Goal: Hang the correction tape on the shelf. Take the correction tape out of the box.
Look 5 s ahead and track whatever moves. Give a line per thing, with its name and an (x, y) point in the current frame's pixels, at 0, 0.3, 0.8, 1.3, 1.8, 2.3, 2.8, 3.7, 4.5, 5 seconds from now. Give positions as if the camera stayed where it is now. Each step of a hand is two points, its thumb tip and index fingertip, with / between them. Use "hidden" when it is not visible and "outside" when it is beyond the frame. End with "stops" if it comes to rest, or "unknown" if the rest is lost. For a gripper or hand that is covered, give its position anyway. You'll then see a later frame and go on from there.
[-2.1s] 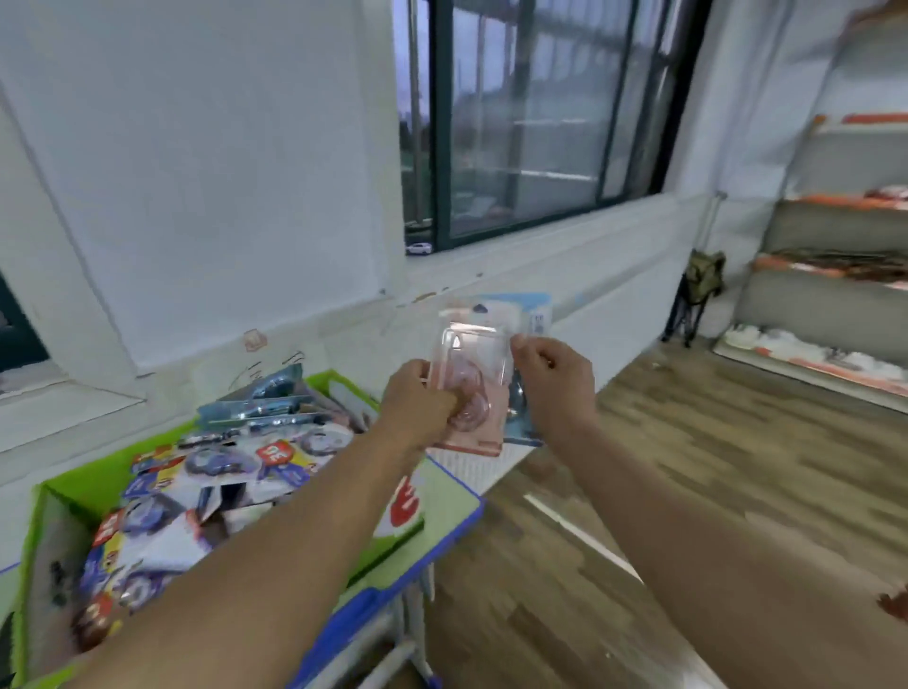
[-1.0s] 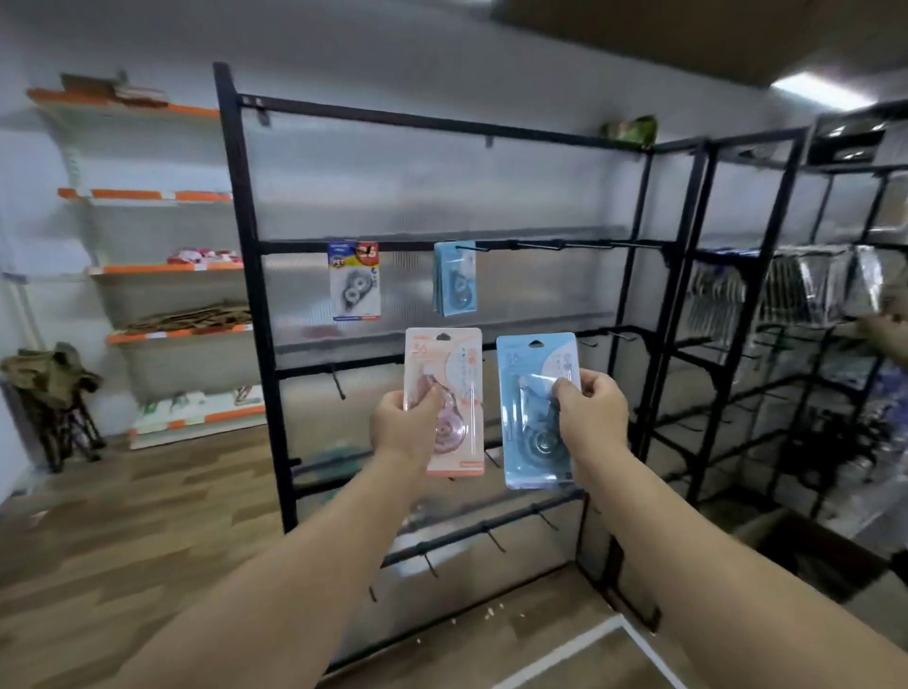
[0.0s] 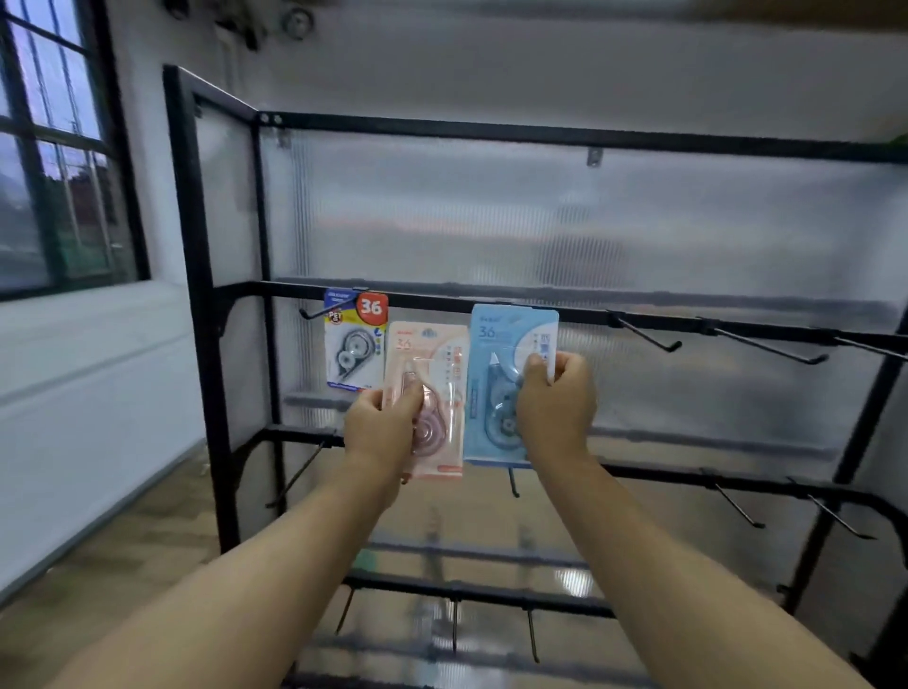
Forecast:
pink correction tape pack: (426, 399) (425, 384) (420, 395) (592, 441) (663, 416) (621, 350) (616, 374) stops
light blue correction tape pack: (509, 384) (508, 400) (511, 371) (502, 362) stops
left hand: (419, 381)/(417, 396) (418, 366)/(415, 380) (412, 378)/(413, 392) (590, 441)/(582, 440) (660, 415)/(649, 416) (596, 406)/(597, 407) (431, 469)/(439, 472) unknown
right hand: (542, 353)/(542, 361) (536, 365)/(541, 382) (535, 336)/(555, 355) (614, 407)/(603, 425) (687, 381)/(688, 407) (639, 386)/(648, 402) (438, 495)/(441, 505) unknown

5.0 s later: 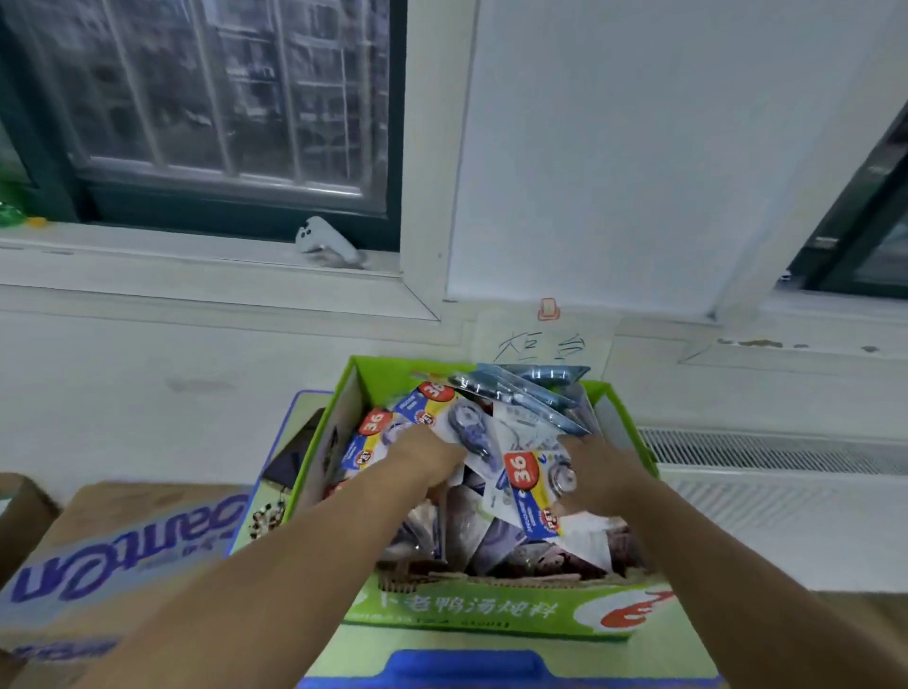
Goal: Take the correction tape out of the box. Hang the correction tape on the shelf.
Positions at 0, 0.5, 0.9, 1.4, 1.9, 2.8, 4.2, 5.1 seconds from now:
black correction tape pack marked 36: (553, 490) (567, 461) (568, 405) outside hidden hidden hidden hidden
purple correction tape pack marked 36: (457, 422) (443, 383) (442, 371) (737, 606) hidden hidden hidden hidden
left hand: (462, 455)/(452, 474) (426, 384)/(433, 389) (413, 337)/(414, 364) (721, 527)/(706, 555) unknown
right hand: (548, 509)/(560, 440) (552, 476)/(561, 425) (567, 379)/(582, 393) outside unknown

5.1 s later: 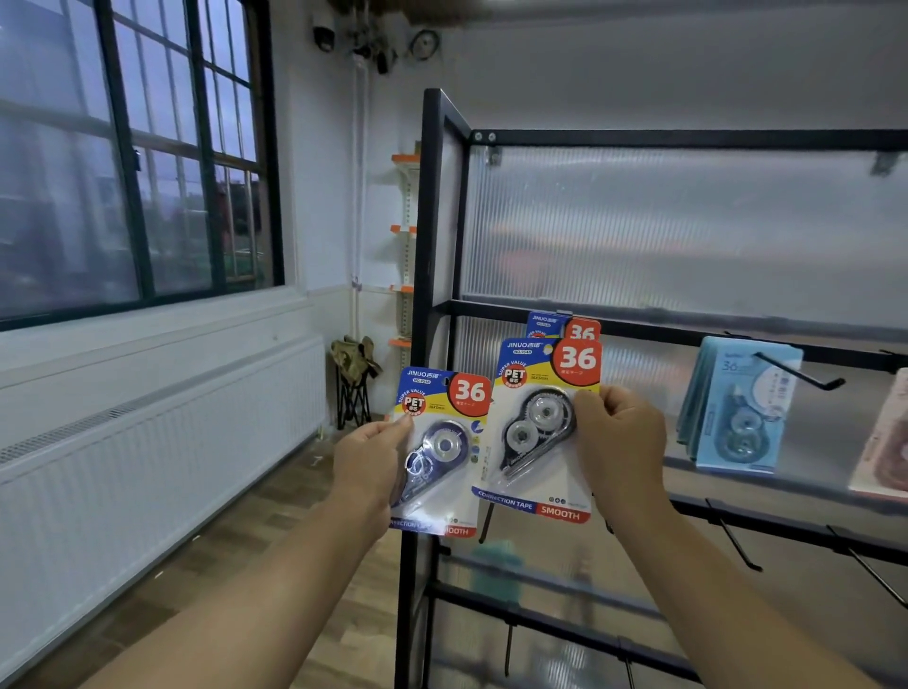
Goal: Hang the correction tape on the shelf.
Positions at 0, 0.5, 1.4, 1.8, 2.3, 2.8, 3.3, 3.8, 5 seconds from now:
black correction tape pack marked 36: (539, 428) (543, 426) (553, 377) (555, 369) stops
purple correction tape pack marked 36: (440, 452) (446, 455) (468, 483) (586, 504) (600, 570) (601, 586) (615, 594) (612, 585) (605, 584)
left hand: (414, 415)/(414, 430) (424, 419)/(424, 434) (440, 450)/(443, 463) (557, 474)/(561, 485) (563, 548)/(569, 555) (565, 569)/(581, 576) (572, 579)/(587, 583) (576, 569)/(587, 573) (574, 574)/(585, 574)
right hand: (580, 389)/(572, 407) (590, 387)/(575, 404) (560, 376)/(561, 414) (626, 488)/(625, 508) (637, 553)/(634, 575) (632, 572)/(632, 588) (648, 578)/(648, 600) (647, 570)/(644, 588) (638, 566)/(636, 587)

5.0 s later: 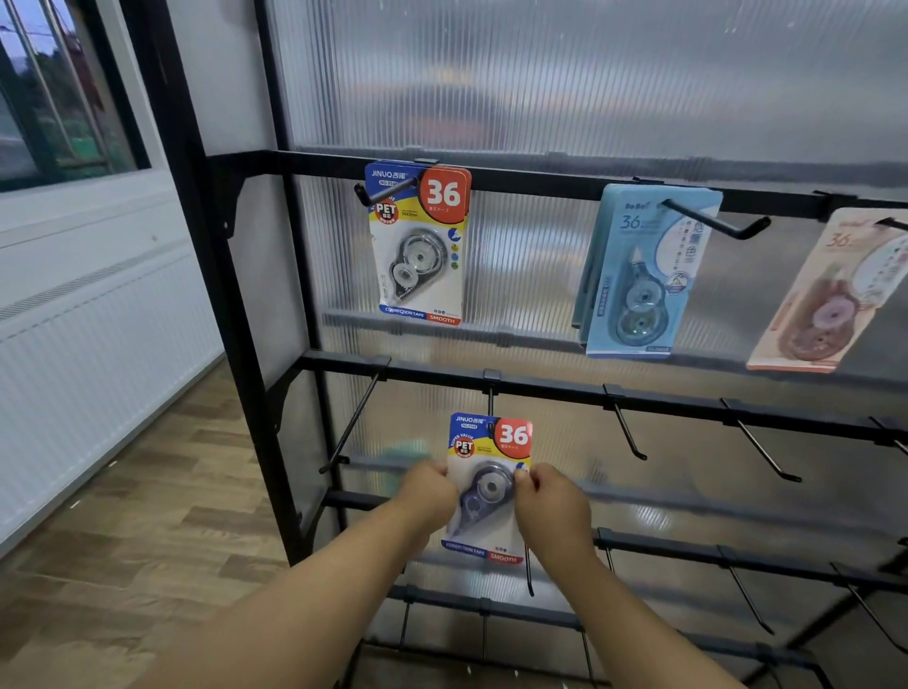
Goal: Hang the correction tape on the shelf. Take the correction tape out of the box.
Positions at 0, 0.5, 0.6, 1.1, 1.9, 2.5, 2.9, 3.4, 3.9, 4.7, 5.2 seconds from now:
purple correction tape pack marked 36: (488, 487) (489, 419) (489, 409) stops
left hand: (450, 484)/(466, 480) (414, 481)/(423, 476) (407, 498)/(415, 491) outside unknown
right hand: (522, 466)/(519, 487) (527, 442)/(525, 448) (507, 482)/(514, 483) outside unknown

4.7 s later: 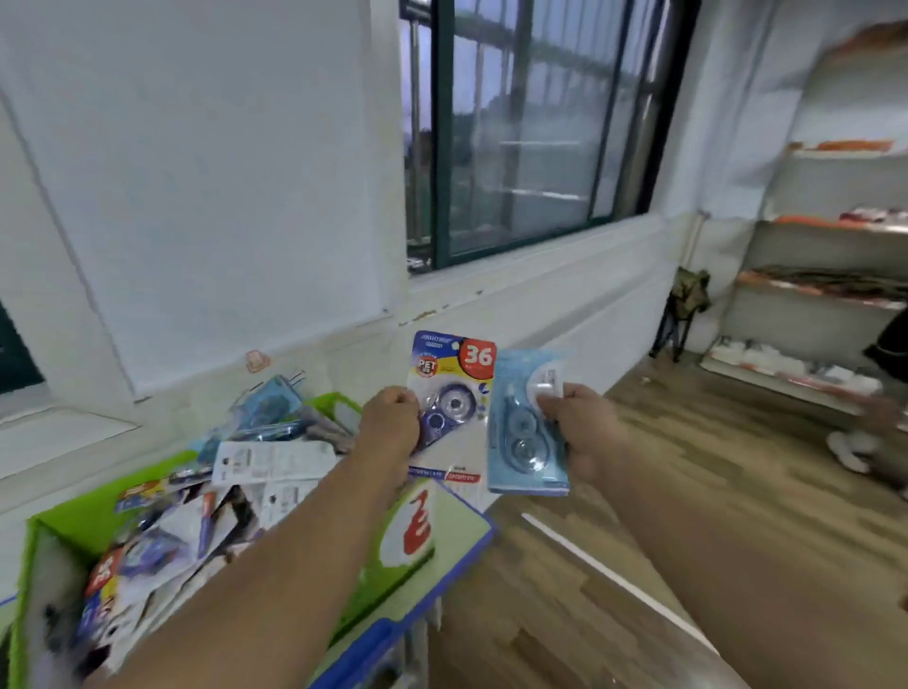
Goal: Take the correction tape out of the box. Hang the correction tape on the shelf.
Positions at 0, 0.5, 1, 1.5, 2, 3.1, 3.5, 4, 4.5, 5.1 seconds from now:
purple correction tape pack marked 36: (450, 406) outside hidden outside outside outside outside outside outside outside
light blue correction tape pack: (528, 422) outside hidden outside outside outside outside outside outside outside
left hand: (409, 397)/(421, 400) outside outside outside outside outside outside outside outside outside
right hand: (537, 404)/(530, 404) outside unknown

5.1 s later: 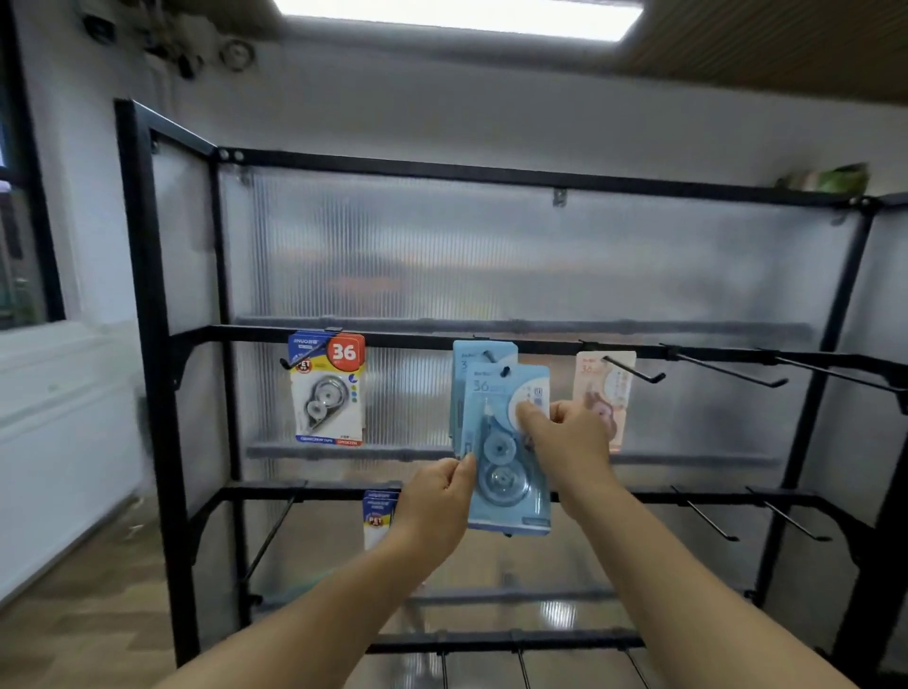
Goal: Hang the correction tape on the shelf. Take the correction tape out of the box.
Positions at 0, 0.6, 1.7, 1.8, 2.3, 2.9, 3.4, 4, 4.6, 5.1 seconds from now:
light blue correction tape pack: (506, 448) (485, 401) hidden hidden hidden hidden hidden hidden hidden hidden
left hand: (473, 452)/(485, 489) (431, 452)/(433, 460) unknown
right hand: (522, 400)/(523, 423) (508, 384)/(513, 404) unknown

